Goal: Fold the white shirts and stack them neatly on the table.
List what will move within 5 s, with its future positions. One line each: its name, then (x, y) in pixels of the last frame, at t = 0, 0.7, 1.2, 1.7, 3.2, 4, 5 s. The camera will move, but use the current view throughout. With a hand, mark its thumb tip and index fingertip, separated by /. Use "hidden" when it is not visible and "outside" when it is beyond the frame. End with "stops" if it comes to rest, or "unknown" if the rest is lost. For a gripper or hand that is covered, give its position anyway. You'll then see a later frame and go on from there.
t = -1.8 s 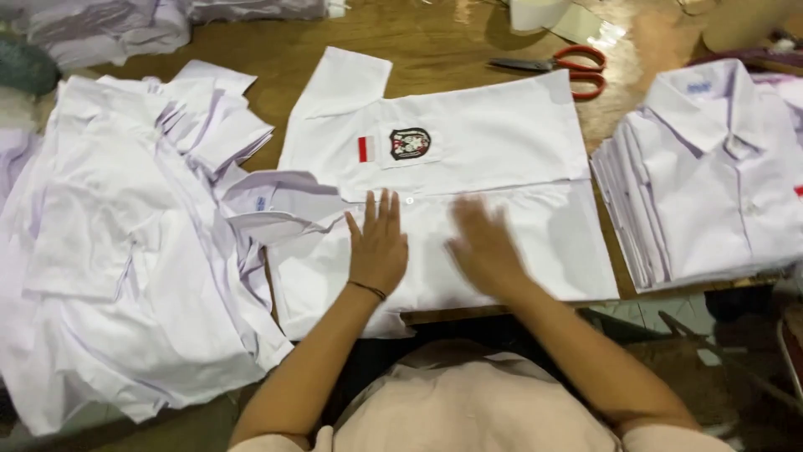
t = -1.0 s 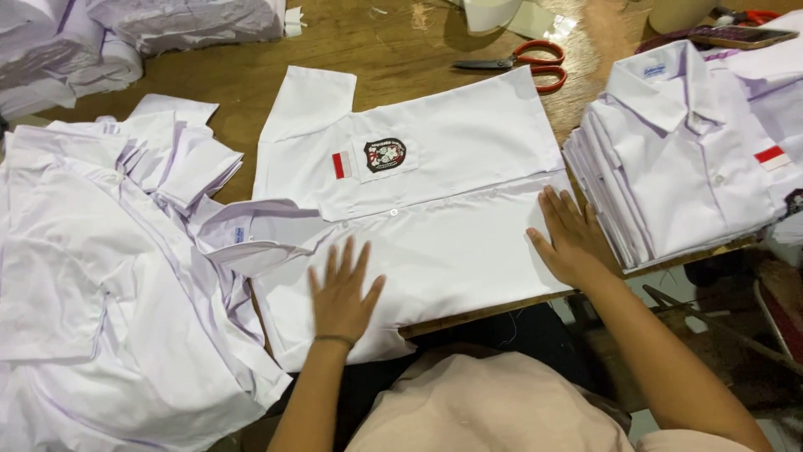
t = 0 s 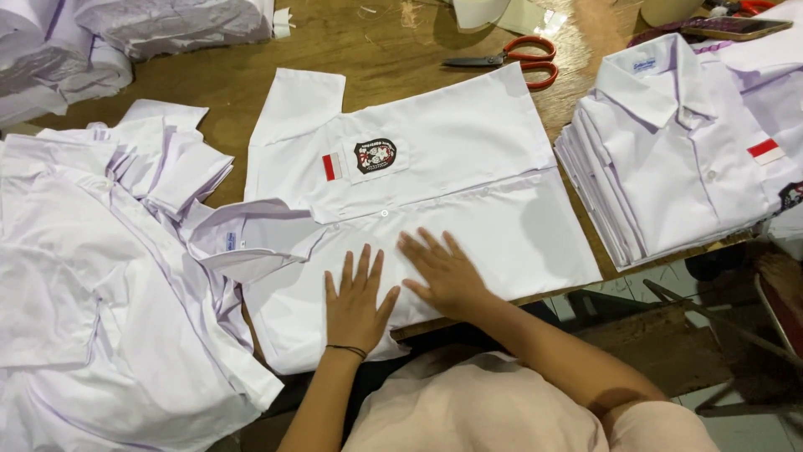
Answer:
left hand: (399, 287)/(381, 253) (321, 298)/(298, 269) (412, 278)/(393, 244) (319, 295)/(303, 264) (321, 296)/(311, 273) (282, 250)/(279, 243) (357, 299)/(352, 277)
right hand: (401, 283)/(398, 245) (513, 233)/(529, 193) (393, 283)/(395, 242) (492, 242)/(507, 198) (506, 234)/(517, 206) (358, 266)/(350, 260) (438, 251)/(440, 214)

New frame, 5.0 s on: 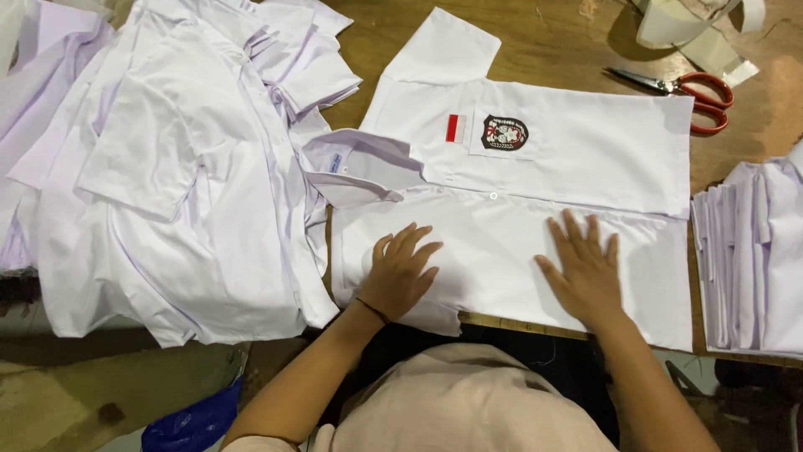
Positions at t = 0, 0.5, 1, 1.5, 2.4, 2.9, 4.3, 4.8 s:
left hand: (437, 268)/(439, 245) (394, 283)/(385, 249) (374, 319)/(339, 312) (382, 348)/(386, 334) (372, 309)/(395, 304) (370, 316)/(390, 309) (372, 314)/(391, 313) (394, 322)/(392, 298)
right hand: (535, 256)/(549, 221) (612, 280)/(629, 247) (519, 298)/(516, 275) (521, 296)/(521, 270) (461, 320)/(463, 317) (467, 318)/(466, 316) (469, 350)/(468, 336) (489, 339)/(488, 338)

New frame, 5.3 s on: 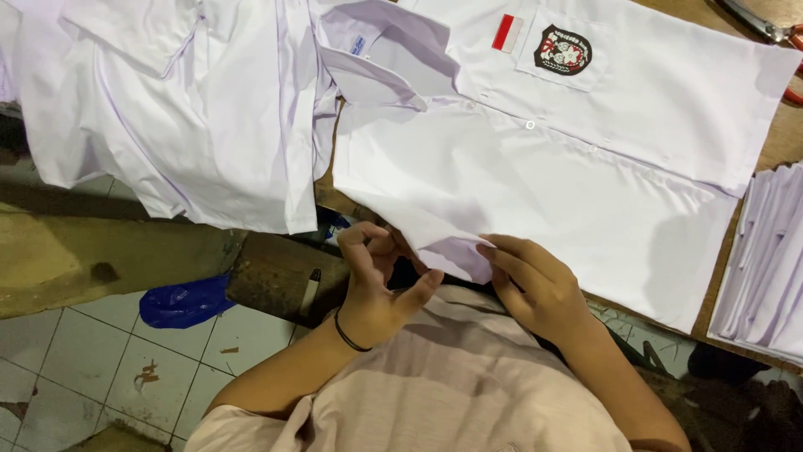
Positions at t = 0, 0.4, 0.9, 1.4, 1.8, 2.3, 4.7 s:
left hand: (440, 276)/(386, 234) (431, 285)/(417, 267) (415, 292)/(409, 261) (350, 323)/(360, 303) (477, 221)/(477, 189) (448, 183)/(448, 139) unknown
right hand: (494, 263)/(483, 255) (478, 275)/(485, 247) (474, 294)/(497, 247) (461, 297)/(446, 299) (485, 226)/(501, 186) (639, 235)/(680, 200) (536, 209)/(557, 175)

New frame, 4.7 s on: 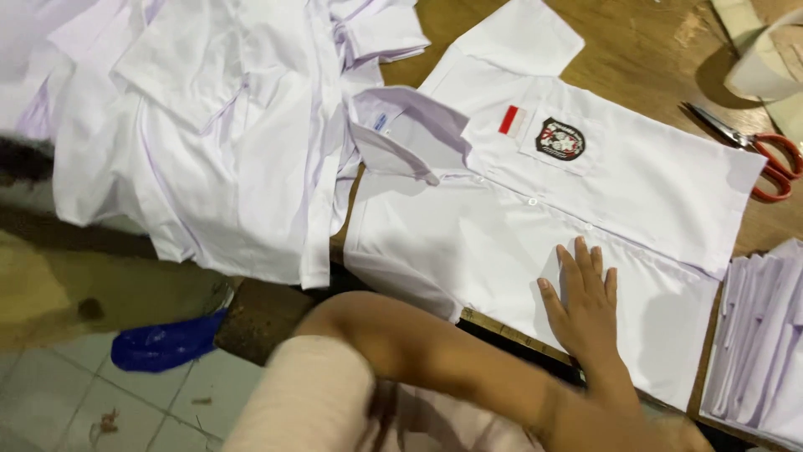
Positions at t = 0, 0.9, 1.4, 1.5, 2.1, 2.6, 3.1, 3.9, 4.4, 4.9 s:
right hand: (543, 281)/(561, 250) (553, 253)/(557, 240) (452, 153)/(457, 140) (453, 148)/(455, 147) (438, 156)/(447, 161) (441, 155)/(442, 159) (440, 154)/(440, 153) (437, 156)/(438, 164) (435, 159)/(441, 161) (442, 154)/(441, 162)

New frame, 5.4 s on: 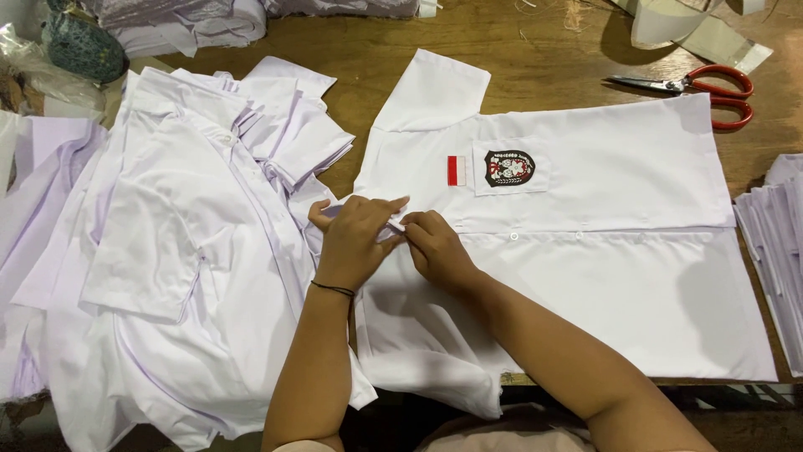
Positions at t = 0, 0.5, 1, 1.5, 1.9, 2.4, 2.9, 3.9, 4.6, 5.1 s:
left hand: (409, 241)/(407, 204) (396, 237)/(398, 230) (393, 235)/(394, 230) (399, 223)/(401, 222) (406, 221)/(404, 220) (393, 220)/(405, 222) (378, 215)/(397, 219) (390, 223)/(404, 218) (384, 220)/(411, 212) (379, 224)/(401, 226)
right hand: (409, 232)/(406, 240) (407, 228)/(406, 237) (408, 231)/(407, 227) (412, 226)/(412, 218) (412, 227)/(411, 221) (410, 227)/(413, 216) (410, 223)/(416, 207) (412, 228)/(413, 208) stops

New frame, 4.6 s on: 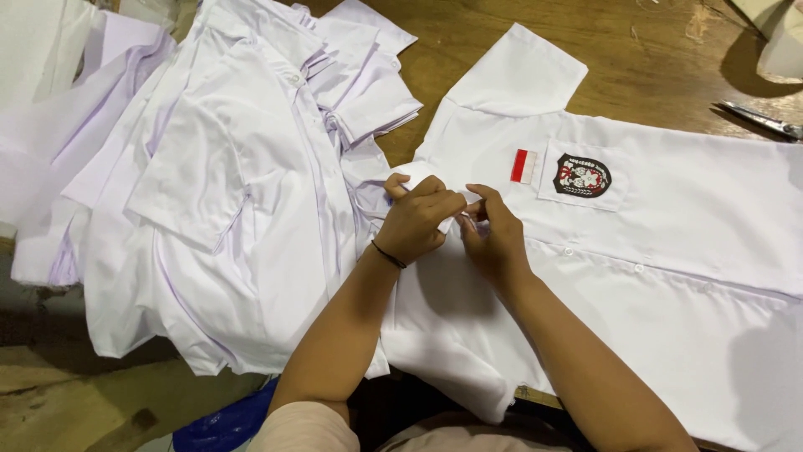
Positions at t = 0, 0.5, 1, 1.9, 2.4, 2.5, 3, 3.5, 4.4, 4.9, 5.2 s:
white short-sleeved shirt with crest and flag patch: (585, 256) (590, 255) (592, 259) (599, 258) (597, 259) (597, 258) (601, 255) (594, 256) (577, 258) (585, 264) (593, 263)
left hand: (436, 203)/(467, 203) (429, 206)/(453, 215) (439, 202)/(455, 212) (462, 214)/(487, 197) (452, 215)/(486, 197) (450, 217)/(487, 197) (443, 213)/(480, 188) (423, 213)/(436, 214) (423, 215)/(429, 210) (422, 212)/(430, 209) (424, 205)/(425, 190)
right hand: (460, 219)/(468, 189) (460, 221)/(465, 193) (460, 218)/(465, 198) (458, 221)/(463, 206) (458, 222)/(461, 213) (458, 222)/(461, 213) (461, 216)/(458, 211) (456, 219)/(454, 214) (451, 223)/(451, 215) (467, 243)/(464, 231) (544, 284)/(545, 264)

